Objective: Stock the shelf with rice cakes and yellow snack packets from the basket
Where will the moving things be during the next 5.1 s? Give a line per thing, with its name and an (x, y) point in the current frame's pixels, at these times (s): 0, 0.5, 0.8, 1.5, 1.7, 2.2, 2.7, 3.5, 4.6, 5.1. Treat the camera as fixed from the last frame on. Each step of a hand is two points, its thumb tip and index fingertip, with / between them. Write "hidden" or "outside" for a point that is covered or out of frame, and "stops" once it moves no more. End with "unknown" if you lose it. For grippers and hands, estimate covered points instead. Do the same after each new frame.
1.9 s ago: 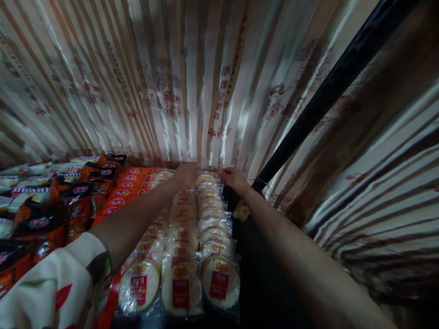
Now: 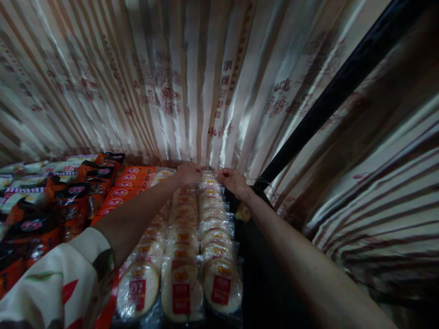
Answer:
left hand: (200, 175)/(201, 175) (199, 174)/(199, 176) (199, 173)/(198, 175) (199, 172)/(199, 174) (198, 173)/(198, 173) (201, 171)/(200, 173) (200, 180)/(200, 180) (201, 180)/(200, 181) (201, 190)/(202, 191) (201, 188)/(201, 190)
right hand: (215, 175)/(215, 178) (215, 174)/(215, 177) (220, 173)/(222, 176) (218, 186)/(219, 188) (219, 184)/(219, 187) (219, 182)/(219, 185) (219, 182)/(221, 187) (219, 195)/(224, 198) (221, 189)/(224, 194) (223, 203)/(225, 205)

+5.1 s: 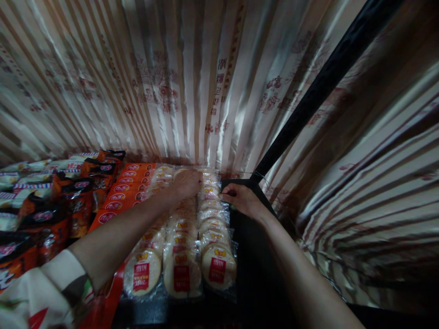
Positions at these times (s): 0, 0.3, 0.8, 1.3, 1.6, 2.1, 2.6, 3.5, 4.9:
left hand: (200, 182)/(200, 184) (200, 182)/(200, 185) (200, 180)/(201, 182) (202, 190)/(200, 192) (201, 189)/(199, 191) (201, 190)/(200, 192) (201, 188)/(200, 189) (202, 194)/(201, 198) (207, 206)/(205, 205)
right hand: (220, 195)/(223, 197) (221, 194)/(221, 197) (221, 191)/(221, 195) (222, 190)/(224, 193) (223, 197)/(227, 205) (222, 201)/(223, 204) (223, 198)/(222, 202) (221, 213)/(225, 217) (223, 212)/(231, 216)

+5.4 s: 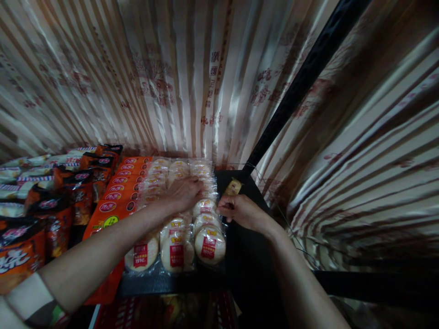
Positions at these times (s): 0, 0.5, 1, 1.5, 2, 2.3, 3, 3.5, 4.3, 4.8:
round rice cake packet with red label: (208, 222) (208, 222) (207, 218) (207, 217) (207, 218) (208, 216) (208, 211) (208, 213) stops
left hand: (202, 194)/(199, 193) (201, 194)/(199, 193) (201, 193)/(199, 193) (203, 195)/(201, 195) (204, 205)/(202, 207) (205, 206)/(202, 207) (205, 203)/(202, 207) (209, 217)/(203, 208) (205, 218)/(204, 217) (208, 254)/(206, 223)
right hand: (215, 210)/(222, 215) (213, 212)/(217, 217) (214, 205)/(215, 208) (214, 205)/(215, 207) (217, 211)/(227, 216) (218, 231)/(227, 237) (215, 220)/(218, 225) (212, 217)/(222, 219) (220, 186)/(217, 181) (194, 179)/(195, 168)

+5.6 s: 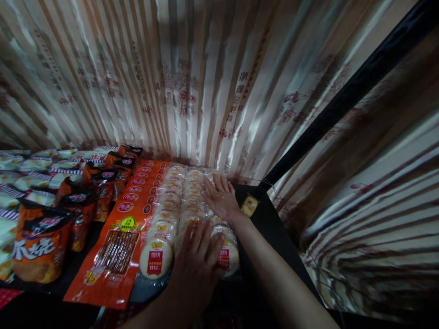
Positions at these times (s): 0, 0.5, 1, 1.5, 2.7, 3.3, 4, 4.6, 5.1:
left hand: (224, 266)/(224, 236) (214, 263)/(216, 234) (210, 262)/(212, 232) (207, 259)/(209, 231) (175, 194)/(173, 180) (185, 187)/(182, 173) (206, 203)/(206, 185) (237, 261)/(241, 235) (236, 261)/(240, 234)
right hand: (202, 191)/(206, 179) (193, 194)/(195, 181) (175, 191)/(176, 177) (170, 192)/(171, 178) (186, 189)/(190, 176) (195, 183)/(203, 172) (228, 172)/(228, 168) (231, 176)/(220, 179) (232, 174)/(218, 175)

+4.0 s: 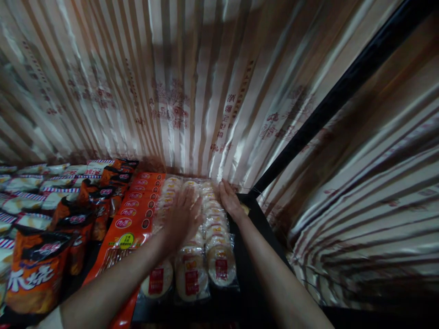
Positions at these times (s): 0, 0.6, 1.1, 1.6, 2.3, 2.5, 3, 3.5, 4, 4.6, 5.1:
left hand: (202, 215)/(201, 197) (232, 269)/(235, 243) (232, 269)/(234, 243) (232, 272)/(233, 245) (229, 278)/(229, 243) (227, 279)/(228, 245) (230, 276)/(227, 243) (230, 280)/(228, 244) outside/(204, 317) outside/(195, 306) outside/(193, 301)
right hand: (221, 184)/(221, 178) (224, 186)/(213, 188) (225, 185)/(212, 185) (228, 194)/(216, 190) (237, 220)/(230, 207) (235, 224)/(228, 210) (237, 215)/(228, 204) (240, 216)/(230, 205) (243, 250)/(238, 231) (221, 271)/(222, 243) (215, 272)/(213, 244)

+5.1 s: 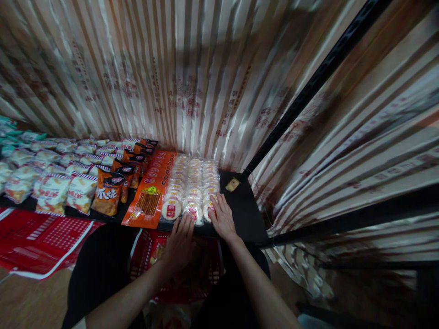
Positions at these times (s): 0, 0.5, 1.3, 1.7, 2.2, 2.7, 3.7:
left hand: (194, 240)/(195, 221) (195, 240)/(195, 220) (194, 240)/(194, 220) (192, 239)/(194, 219) (188, 236)/(187, 217) (184, 237)/(186, 219) (172, 278)/(186, 262)
right hand: (210, 210)/(211, 197) (211, 212)/(211, 198) (208, 200)/(209, 188) (208, 200)/(209, 188) (197, 214)/(195, 201) (217, 216)/(219, 203) (195, 259)/(188, 248)

